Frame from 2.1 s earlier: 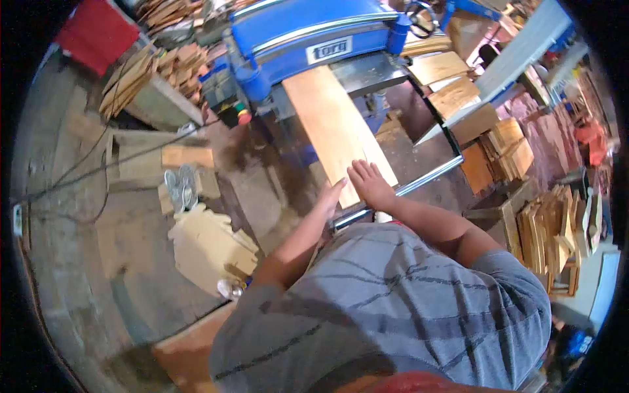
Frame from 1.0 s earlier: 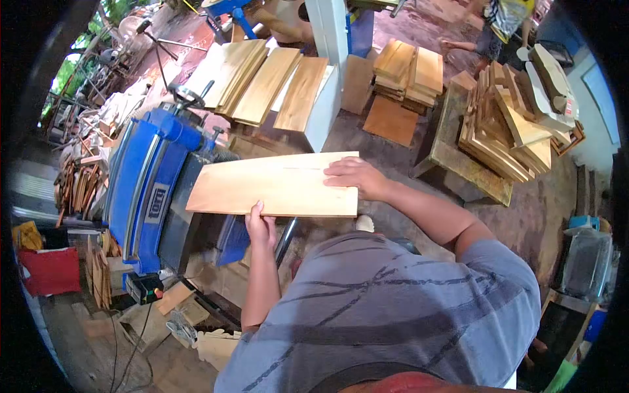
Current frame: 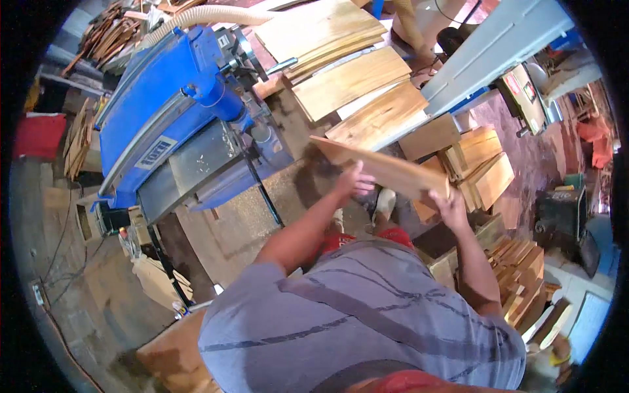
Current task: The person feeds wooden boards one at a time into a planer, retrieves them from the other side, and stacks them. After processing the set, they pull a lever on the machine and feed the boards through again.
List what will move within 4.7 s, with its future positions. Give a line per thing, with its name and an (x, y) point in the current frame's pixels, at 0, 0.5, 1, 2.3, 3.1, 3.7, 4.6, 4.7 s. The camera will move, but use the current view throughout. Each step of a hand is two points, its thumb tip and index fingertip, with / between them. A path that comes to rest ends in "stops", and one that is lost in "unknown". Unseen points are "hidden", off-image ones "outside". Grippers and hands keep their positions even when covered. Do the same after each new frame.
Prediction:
light wooden board: (383, 171) (397, 120) (369, 121) stops
left hand: (360, 163)/(366, 168) (337, 208)/(328, 209) (372, 237)/(359, 238) (301, 251)/(279, 238) (306, 246)/(289, 241) (360, 300)/(354, 298) (329, 356)/(328, 354) (320, 360)/(322, 358)
right hand: (431, 197)/(434, 190) (430, 97)/(427, 99) (390, 115)/(389, 113) (394, 206)/(394, 199) (395, 167)/(395, 164) (316, 218)/(322, 214) (224, 300)/(215, 293) (220, 301)/(212, 292)

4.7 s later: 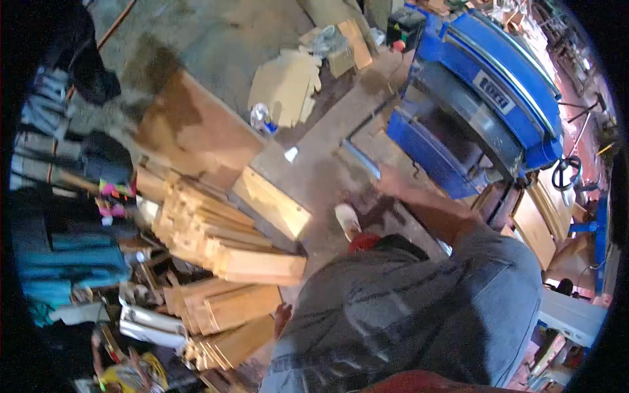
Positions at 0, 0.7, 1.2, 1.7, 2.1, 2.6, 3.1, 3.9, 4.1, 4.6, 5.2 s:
light wooden board: (532, 230) (532, 230) (532, 230) (532, 230) (532, 230) (532, 230) (532, 230) (540, 265) (542, 265) (564, 272) (568, 274)
left hand: (289, 303)/(287, 302) (269, 167)/(269, 163) (283, 128)/(285, 129) (364, 173)/(380, 159) (402, 212)/(415, 198) (481, 224)/(482, 222) (510, 234)/(506, 231) (501, 229)/(500, 226) (502, 229)/(501, 227) (503, 229)/(499, 225) (507, 233)/(502, 228)
right hand: (374, 182)/(376, 169) (363, 170)/(365, 161) (335, 197)/(356, 190) (350, 290)/(359, 296) (350, 307)/(354, 311) (402, 320)/(405, 323) (453, 284)/(452, 284) (494, 243)/(484, 244) (497, 245)/(487, 246) (505, 270)/(500, 267) (491, 293)/(487, 287)

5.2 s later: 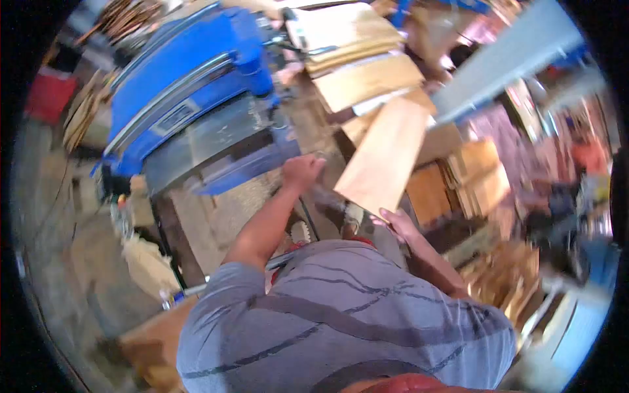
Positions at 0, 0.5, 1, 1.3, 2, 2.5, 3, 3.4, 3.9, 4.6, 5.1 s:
light wooden board: (385, 157) (358, 133) (236, 109) (162, 174) (164, 231) (197, 228) (189, 225) (183, 215) (180, 201) (171, 190) (169, 181)
left hand: (321, 165)/(315, 165) (308, 165)/(313, 169) (222, 156)/(246, 146) (185, 179)/(197, 175) (170, 246)/(173, 230) (186, 240)/(192, 231) (198, 264)/(202, 259) (184, 253)/(186, 251) (174, 230)/(174, 231) (187, 213)/(174, 205) (185, 204)/(175, 196)
right hand: (381, 212)/(375, 209) (337, 255)/(336, 244) (290, 258)/(287, 234) (237, 267)/(209, 260) (240, 270)/(212, 269) (302, 260)/(297, 245) (303, 252)/(303, 246) (305, 252)/(306, 246) (305, 250)/(306, 244) (303, 251)/(307, 245) (300, 254)/(303, 249)

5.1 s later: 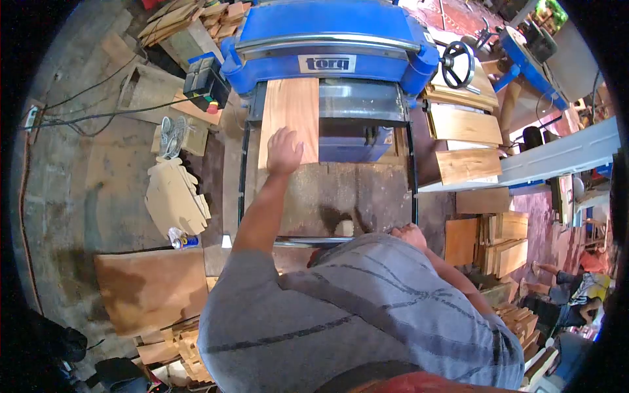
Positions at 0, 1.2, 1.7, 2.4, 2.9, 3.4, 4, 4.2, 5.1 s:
light wooden board: (291, 116) (291, 101) (289, 92) (289, 92) (289, 92) hidden hidden hidden (314, 16)
black power cable: (116, 114) (116, 114) (116, 114) (116, 114) (116, 114) (134, 26) (128, 55) (143, 63) (164, 72)
left hand: (301, 146)/(294, 134) (303, 124)/(282, 112) (270, 217)/(257, 202) (219, 266)/(217, 263) (178, 257)/(175, 254) (174, 209)/(176, 208) (202, 70)/(209, 68) (221, 40)/(227, 39) (279, 1)/(281, 2)
right hand: (394, 242)/(398, 239) (393, 236)/(398, 236) (394, 235)/(398, 236) (325, 220)/(330, 218) (133, 156)/(133, 138) (131, 54)/(138, 41) (134, 59)/(139, 36) (144, 54)/(152, 34) (175, 50)/(187, 55)

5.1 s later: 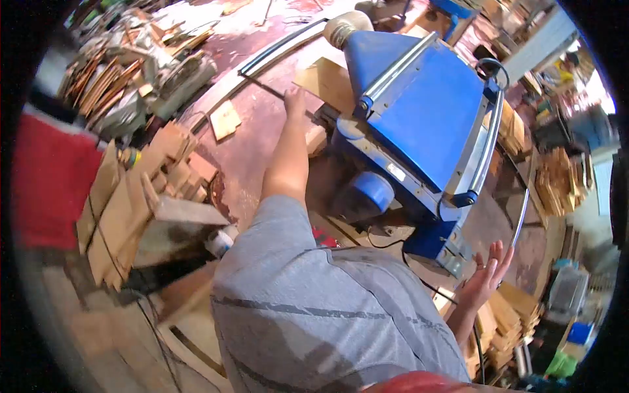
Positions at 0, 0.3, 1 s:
light wooden board: (327, 84) (340, 95) (338, 101)
black power cable: (447, 298) (390, 251) (390, 251)
left hand: (302, 87)/(294, 87) (297, 75)/(291, 80) (291, 69)/(289, 75)
right hand: (497, 261)/(511, 247) (478, 189)/(495, 184) (477, 181)/(492, 175)

